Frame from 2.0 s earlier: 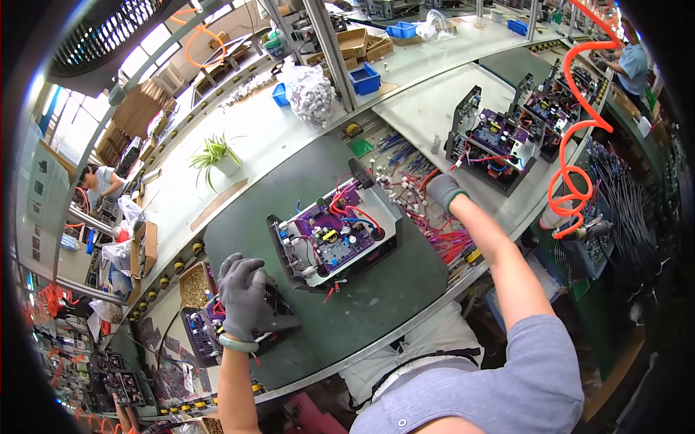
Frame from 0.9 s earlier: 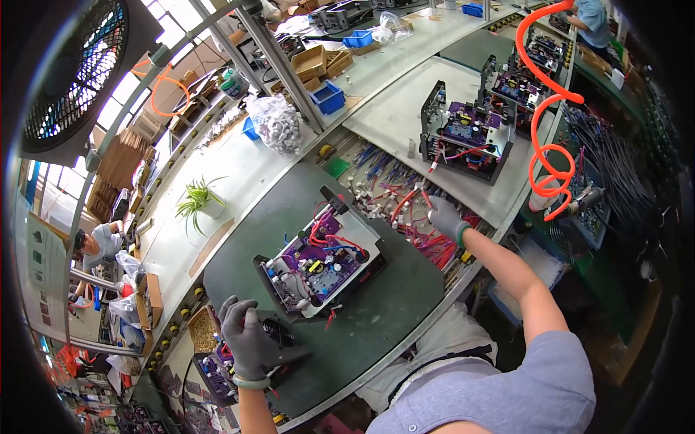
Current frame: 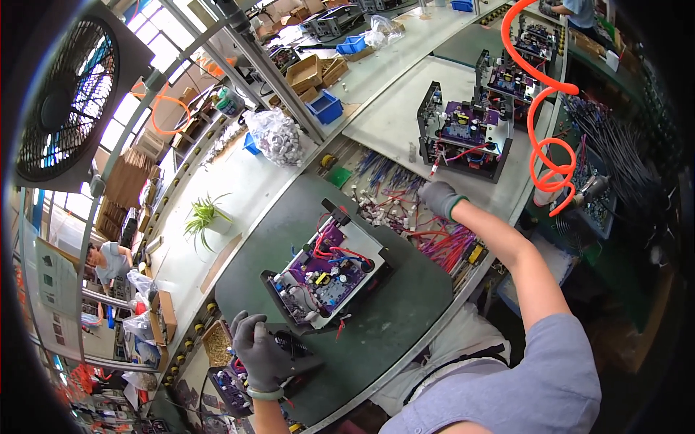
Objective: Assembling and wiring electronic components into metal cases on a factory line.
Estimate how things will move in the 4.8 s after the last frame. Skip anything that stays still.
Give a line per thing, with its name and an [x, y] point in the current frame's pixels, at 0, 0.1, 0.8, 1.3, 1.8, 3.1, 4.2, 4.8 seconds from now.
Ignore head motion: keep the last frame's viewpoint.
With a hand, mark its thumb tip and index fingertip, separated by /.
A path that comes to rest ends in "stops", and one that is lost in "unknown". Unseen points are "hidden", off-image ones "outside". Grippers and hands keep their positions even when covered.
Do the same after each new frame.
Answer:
open metal case with purple circuit board: [241, 380] [242, 380] [247, 378] [261, 357] [261, 357] [261, 357] [271, 367] [272, 365]
black power cable with colored leads: hidden hidden [433, 232] [446, 276] [268, 381] [282, 353] [265, 371] [265, 371]
left hand: [262, 327]/[264, 322] [261, 327]/[263, 321] [257, 325]/[262, 319] [264, 373]/[250, 363] [260, 384]/[266, 376] [285, 362]/[279, 359] [253, 346]/[253, 346] [261, 346]/[259, 347]
right hand: [428, 199]/[426, 198] [431, 202]/[429, 202] [440, 240]/[430, 229] [445, 296]/[436, 286] [294, 370]/[276, 366] [301, 344]/[296, 338] [260, 338]/[246, 324] [272, 338]/[263, 312]

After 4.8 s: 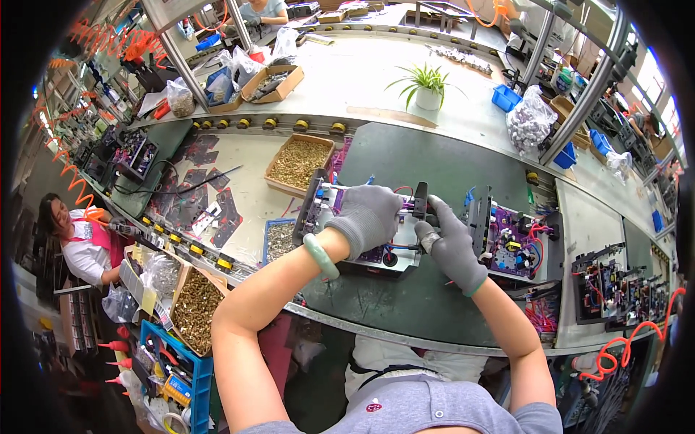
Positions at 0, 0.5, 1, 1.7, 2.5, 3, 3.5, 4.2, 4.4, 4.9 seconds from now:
black power cable with colored leads: hidden hidden hidden hidden hidden [515, 287] [567, 256] [553, 262] [552, 262] [547, 262]
left hand: [395, 215]/[388, 213] [399, 215]/[395, 212] [406, 209]/[402, 205] [399, 214]/[394, 213] [371, 213]/[371, 202] [449, 265]/[463, 253] [538, 274]/[549, 265] [541, 265]/[550, 258] [538, 265]/[543, 258] [518, 261]/[514, 255]
right hand: [417, 225]/[429, 199] [416, 226]/[429, 198] [415, 211]/[423, 202] [411, 228]/[427, 197] [410, 279]/[428, 248] [522, 292]/[524, 286] [554, 269]/[559, 254] [556, 269]/[560, 263] [556, 269]/[559, 266] [552, 275]/[558, 258]

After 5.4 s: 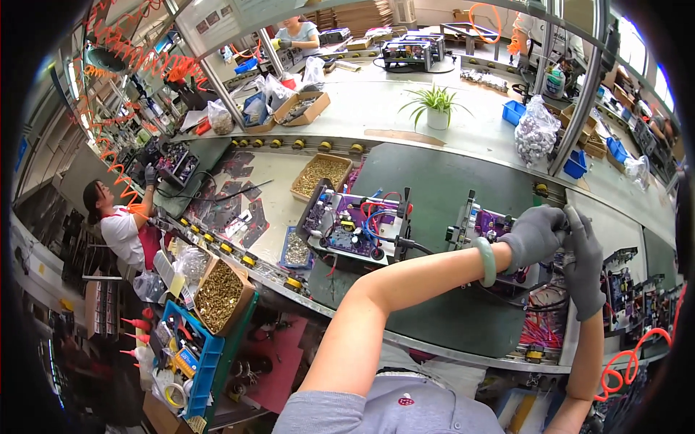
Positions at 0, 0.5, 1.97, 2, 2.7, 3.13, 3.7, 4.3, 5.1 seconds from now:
open metal case with purple circuit board: [494, 241] [494, 241] [496, 252] [497, 251] [508, 256] [495, 251] [497, 249] [496, 251] [504, 258]
left hand: [564, 234]/[561, 231] [533, 238]/[529, 235] [523, 241]/[517, 239] [524, 242]/[518, 239] [545, 238]/[537, 237] [523, 235]/[518, 232] [528, 238]/[524, 236] [524, 233]/[521, 230] [527, 235]/[525, 234]
right hand: [575, 239]/[574, 205] [546, 232]/[549, 226] [546, 238]/[547, 231] [547, 238]/[548, 231] [549, 232]/[553, 228] [539, 244]/[546, 225] [542, 243]/[547, 224] [541, 244]/[546, 225] [555, 248]/[553, 226]

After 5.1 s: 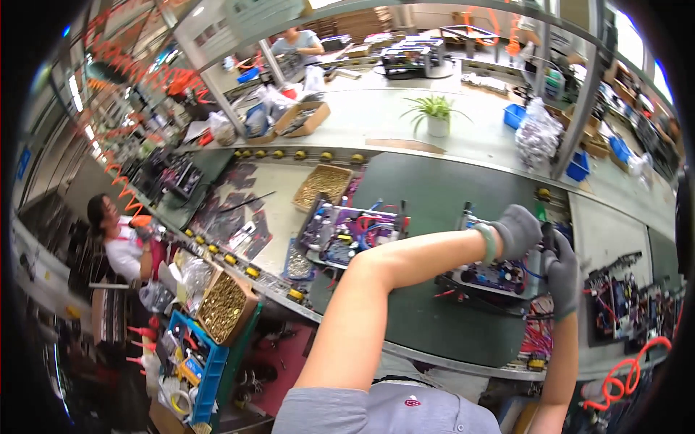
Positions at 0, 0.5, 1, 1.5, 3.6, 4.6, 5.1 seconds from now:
open metal case with purple circuit board: [353, 233] [353, 233] [356, 245] [377, 261] stops
left hand: [523, 241]/[521, 240] [399, 204]/[399, 200] [366, 222]/[363, 221] [260, 247]/[265, 228] [245, 308]/[240, 303] [207, 267]/[206, 271] [274, 256]/[286, 251]
right hand: [552, 253]/[549, 230] [537, 242]/[537, 218] [387, 268]/[391, 244] [471, 288]/[483, 265] unknown

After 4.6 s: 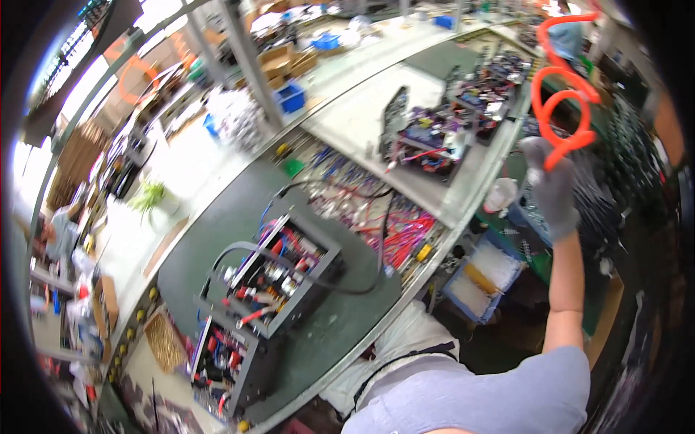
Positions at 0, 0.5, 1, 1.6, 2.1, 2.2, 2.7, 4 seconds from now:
pneumatic screwdriver with orange coiled hose: [546, 179] [357, 300] [360, 311] [335, 374] [279, 339] [282, 328] [291, 334] [193, 340]
small brass screw: hidden hidden hidden [308, 355] [239, 398] [235, 381] [247, 395] hidden
left hand: outside [192, 425]/[191, 414] [315, 359]/[335, 359] [288, 355]/[306, 354] [249, 392]/[275, 374] [227, 400]/[236, 393] [219, 370]/[208, 367] [221, 367]/[221, 363]
right hand: [527, 152]/[526, 151] [369, 292]/[345, 265] [332, 336]/[329, 310] [348, 397]/[313, 358] [296, 356]/[247, 306] [306, 333]/[248, 282] [290, 353]/[254, 307] [189, 369]/[178, 349]

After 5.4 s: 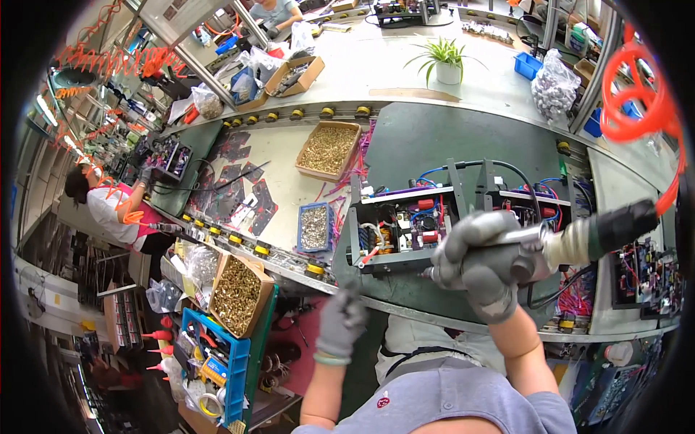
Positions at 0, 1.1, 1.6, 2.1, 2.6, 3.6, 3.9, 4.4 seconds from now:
pneumatic screwdriver with orange coiled hose: [516, 255] [566, 286] [565, 287] [548, 266] [544, 254] [480, 234] [475, 246] [383, 207]
small brass screw: hidden [445, 292] [451, 293] [441, 291] [437, 275] hidden hidden hidden
left hand: [345, 287]/[358, 285] [404, 278]/[411, 275] [389, 248]/[397, 243] [380, 246]/[382, 243] [382, 246]/[379, 246] [393, 244]/[392, 244] [396, 246]/[392, 246] [386, 239]/[393, 223]
right hand: [464, 282]/[467, 228] [571, 288]/[566, 241] [559, 288]/[560, 242] [539, 265]/[536, 229] [533, 251]/[529, 213] [439, 237]/[449, 210] [432, 251]/[443, 220] [359, 228]/[363, 201]

